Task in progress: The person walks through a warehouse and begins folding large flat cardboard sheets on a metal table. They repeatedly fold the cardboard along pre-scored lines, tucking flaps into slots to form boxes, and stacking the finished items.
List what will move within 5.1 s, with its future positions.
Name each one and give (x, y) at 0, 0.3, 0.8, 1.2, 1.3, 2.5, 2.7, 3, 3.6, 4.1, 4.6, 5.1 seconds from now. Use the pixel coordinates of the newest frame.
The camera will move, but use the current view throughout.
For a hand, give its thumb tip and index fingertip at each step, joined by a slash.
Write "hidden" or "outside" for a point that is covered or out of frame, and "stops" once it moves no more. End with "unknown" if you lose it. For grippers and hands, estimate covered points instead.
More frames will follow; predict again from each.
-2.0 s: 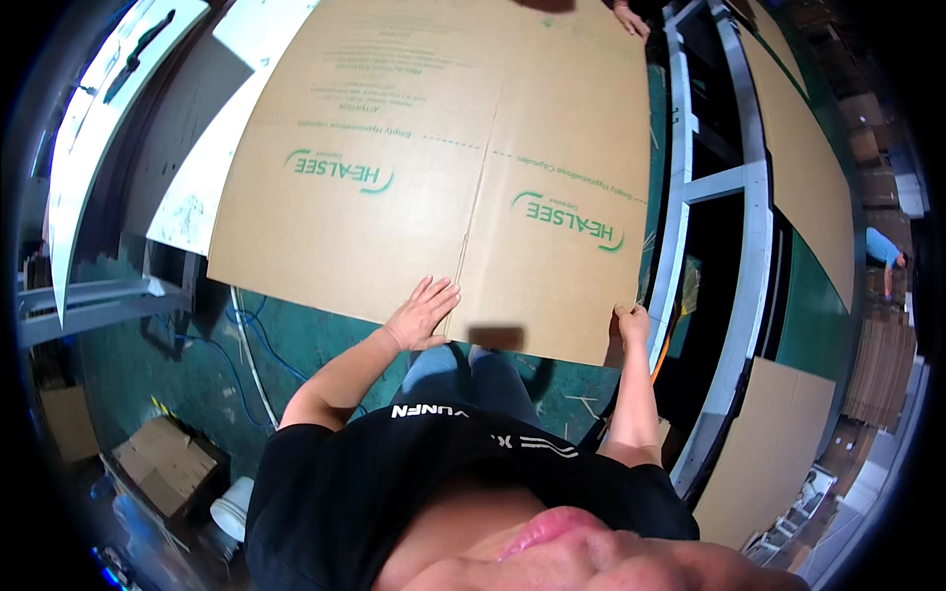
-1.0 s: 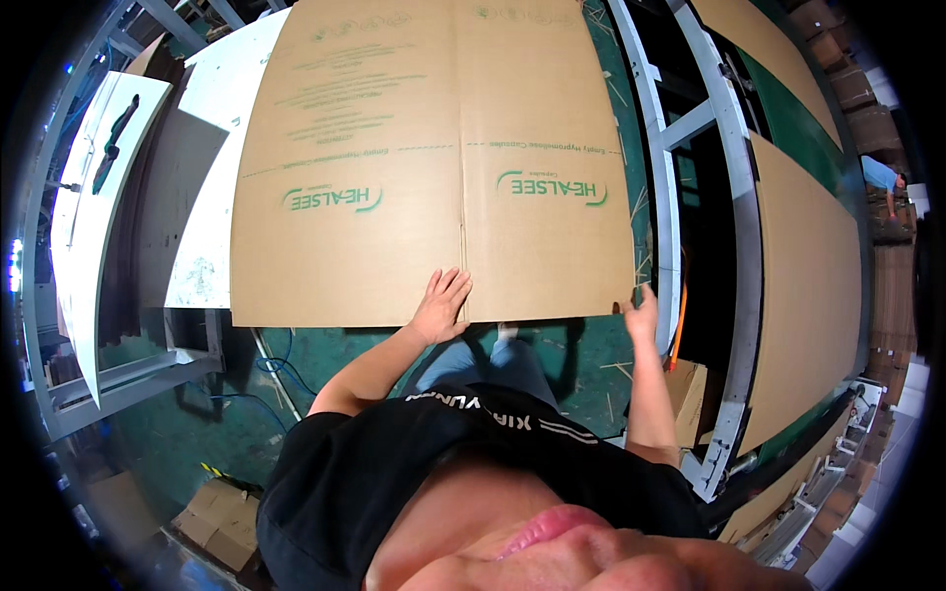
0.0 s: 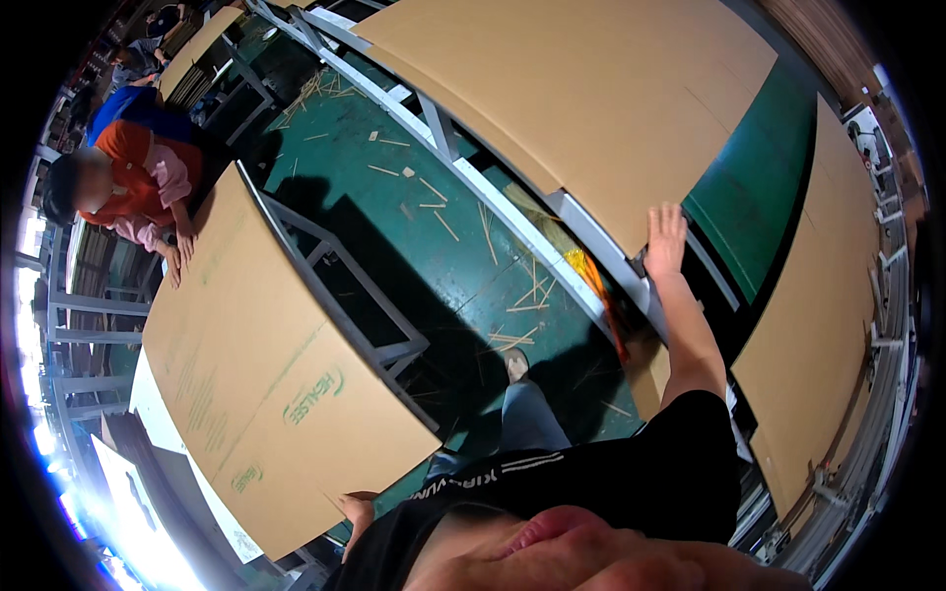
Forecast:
green-printed brown cardboard sheet: (591, 96) (566, 62) (638, 76) outside (600, 280) (311, 461) (287, 465) (285, 476) (295, 467) (304, 457) (308, 447) (295, 455)
left hand: (353, 501)/(335, 495) (361, 499)/(351, 492) (381, 389)/(364, 370) (534, 333)/(555, 310) (493, 344)/(520, 333) (272, 536)/(277, 532) (263, 544)/(257, 542) (365, 529)/(337, 509) (360, 511)/(340, 496) (328, 465)/(307, 459) (322, 461)/(314, 451) (307, 398)/(270, 341)
right hand: (651, 240)/(651, 211) (589, 166)/(582, 151) (734, 225)/(721, 189) unknown

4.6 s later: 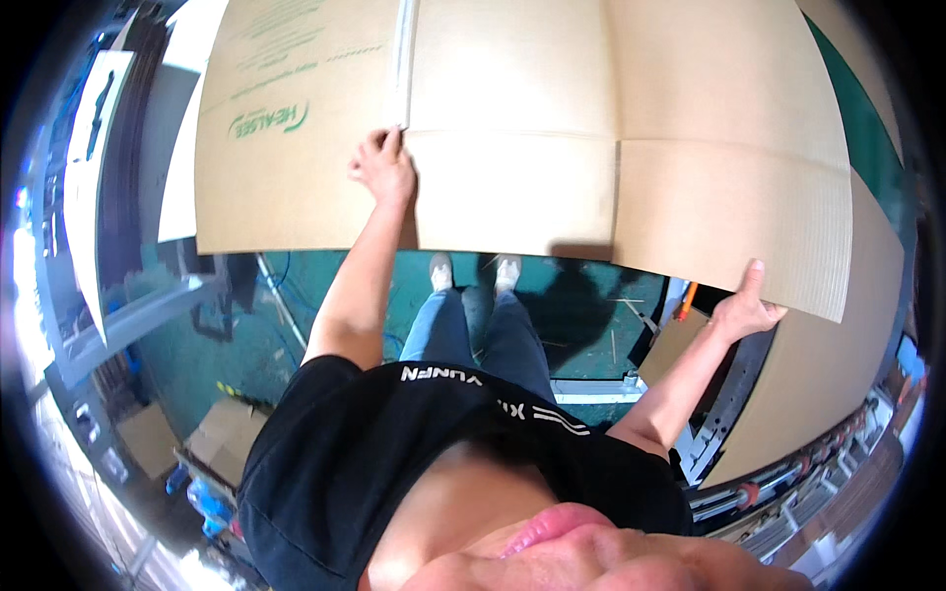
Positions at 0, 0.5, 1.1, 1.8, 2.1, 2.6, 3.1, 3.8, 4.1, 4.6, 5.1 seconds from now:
green-printed brown cardboard sheet: (473, 96) (491, 77) (445, 104) (414, 134) (411, 127) (404, 81) (399, 122) (398, 129) (397, 120) (397, 87) (393, 45)
left hand: (399, 148)/(401, 132) (791, 63)/outside (383, 263)/(389, 237) (392, 254)/(390, 239) (396, 257)/(396, 224) (383, 254)/(387, 222) (383, 260)/(393, 246) (381, 264)/(395, 238) (385, 260)/(393, 221) (382, 246)/(387, 209) (368, 254)/(374, 220)
right hand: (755, 258)/(778, 264) (692, 267)/(728, 256) (635, 277)/(670, 255) (459, 244)/(429, 216) (445, 243)/(434, 220) (611, 139)/(618, 134) (648, 115)/(647, 131) (628, 102)/(636, 122) (556, 77)/(581, 57) (480, 160)/(499, 126) (784, 182)/(811, 178)

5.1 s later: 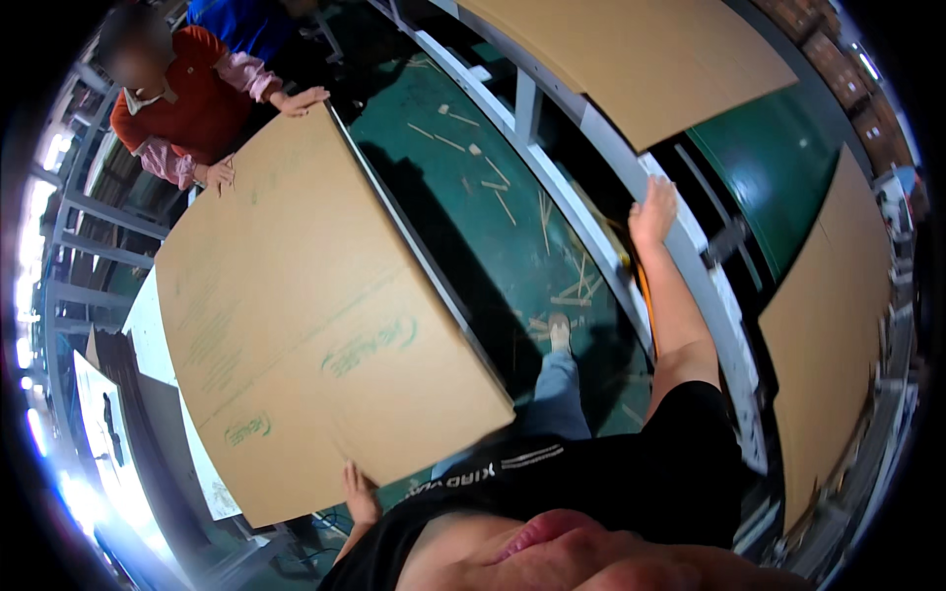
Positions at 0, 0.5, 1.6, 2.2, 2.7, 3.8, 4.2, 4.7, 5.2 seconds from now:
green-printed brown cardboard sheet: (650, 52) (618, 11) (786, 89) (649, 216) (456, 354) (323, 418) (349, 426) (302, 463) (322, 435)
left hand: (368, 491)/(357, 467) (415, 487)/(385, 479) (600, 249)/(608, 242) (544, 327)/(538, 313) (305, 458)/(307, 446) (377, 498)/(364, 479) (386, 484)/(370, 465) (388, 482)/(374, 465) (386, 485)/(366, 463)
right hand: (637, 205)/(653, 177) (579, 74)/(579, 70) unknown

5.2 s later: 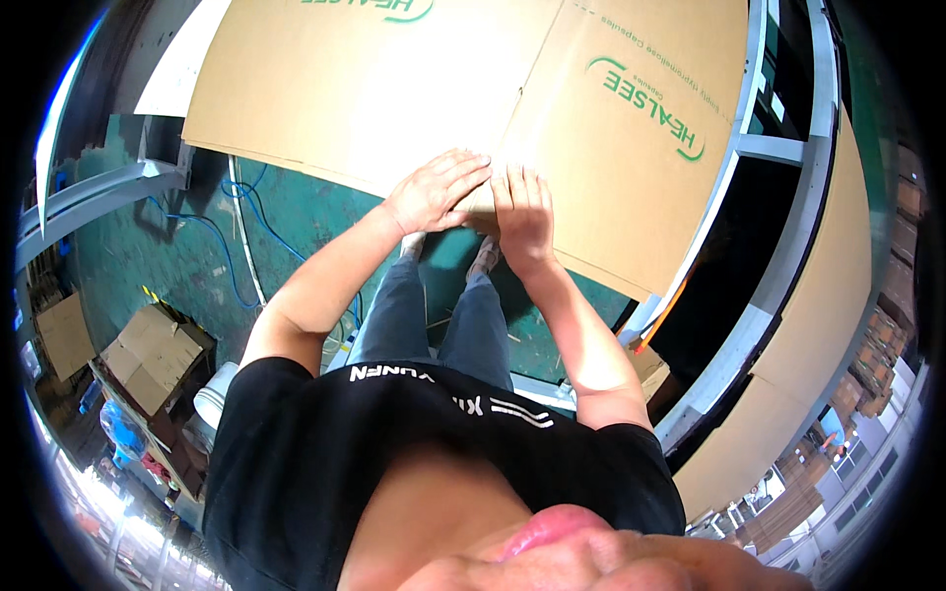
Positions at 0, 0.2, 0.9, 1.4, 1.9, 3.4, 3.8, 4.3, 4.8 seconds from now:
green-printed brown cardboard sheet: (480, 89) (505, 52) (526, 64) (498, 71) (494, 15) (648, 57) stops
green-printed brown cardboard sheet: hidden hidden hidden hidden (752, 442) (752, 442) (752, 442) (756, 390) (793, 395)
left hand: (464, 211)/(488, 168) (469, 216)/(483, 171) (465, 211)/(461, 171) (464, 213)/(475, 168) (458, 214)/(481, 170) (460, 163)/(450, 141) (593, 224)/(600, 200) (571, 258)/(577, 230) (694, 298)/(718, 278)
right hand: (499, 203)/(499, 174) (501, 208)/(496, 174) (481, 217)/(477, 184) (489, 216)/(489, 172) (481, 219)/(497, 171) (773, 312)/(784, 309) (672, 464)/(681, 468) (648, 466)/(638, 471) (765, 416)/(766, 403)

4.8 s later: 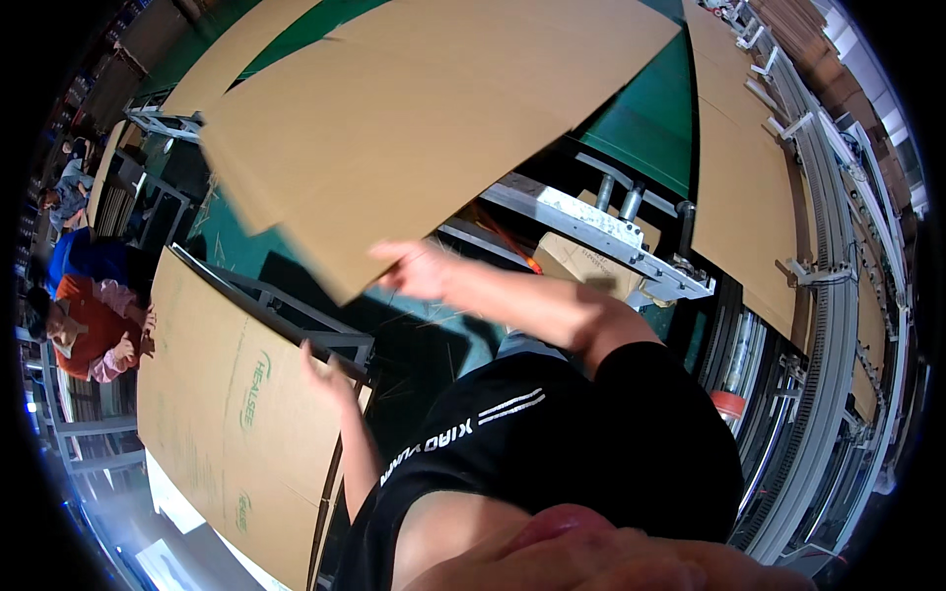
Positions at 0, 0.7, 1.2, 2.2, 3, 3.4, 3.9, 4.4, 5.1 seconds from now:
green-printed brown cardboard sheet: (421, 118) (411, 86) (351, 138) (272, 430) (309, 400) (264, 390) (267, 425) (275, 479) (255, 451)
left hand: (336, 358)/(310, 346) (385, 233)/(380, 231) (300, 294)/(301, 292) outside (311, 453)/(292, 455) (260, 444)/(242, 441) (171, 374)/(162, 344) (341, 506)/(324, 493) (352, 480)/(327, 472)
right hand: (383, 245)/(372, 249) (496, 111)/(526, 97) (429, 103)/(428, 104) (361, 535)/(377, 535) (452, 227)/(453, 215) (305, 321)/(290, 285) (306, 416)/(284, 412) (327, 469)/(303, 472) (341, 441)/(322, 447)

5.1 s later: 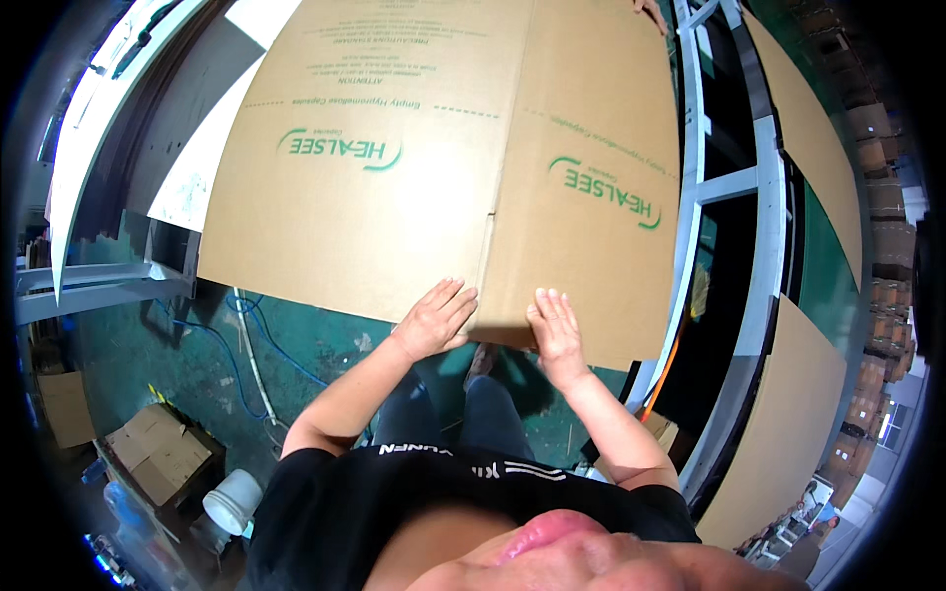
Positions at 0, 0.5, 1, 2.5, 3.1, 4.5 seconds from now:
green-printed brown cardboard sheet: (458, 155) (523, 187) (503, 216) (514, 162) (680, 278) (828, 500)
green-printed brown cardboard sheet: hidden hidden hidden (772, 497) (772, 497) (834, 473)
left hand: (466, 335)/(472, 299) (465, 335)/(454, 290) (471, 334)/(461, 287) (468, 325)/(482, 290) (442, 308)/(455, 278) (703, 354)/(695, 340)
right hand: (540, 330)/(529, 306) (469, 334)/(466, 317) (472, 328)/(467, 318) (478, 327)/(484, 300) (646, 387)/(655, 384) (860, 482)/(865, 452)

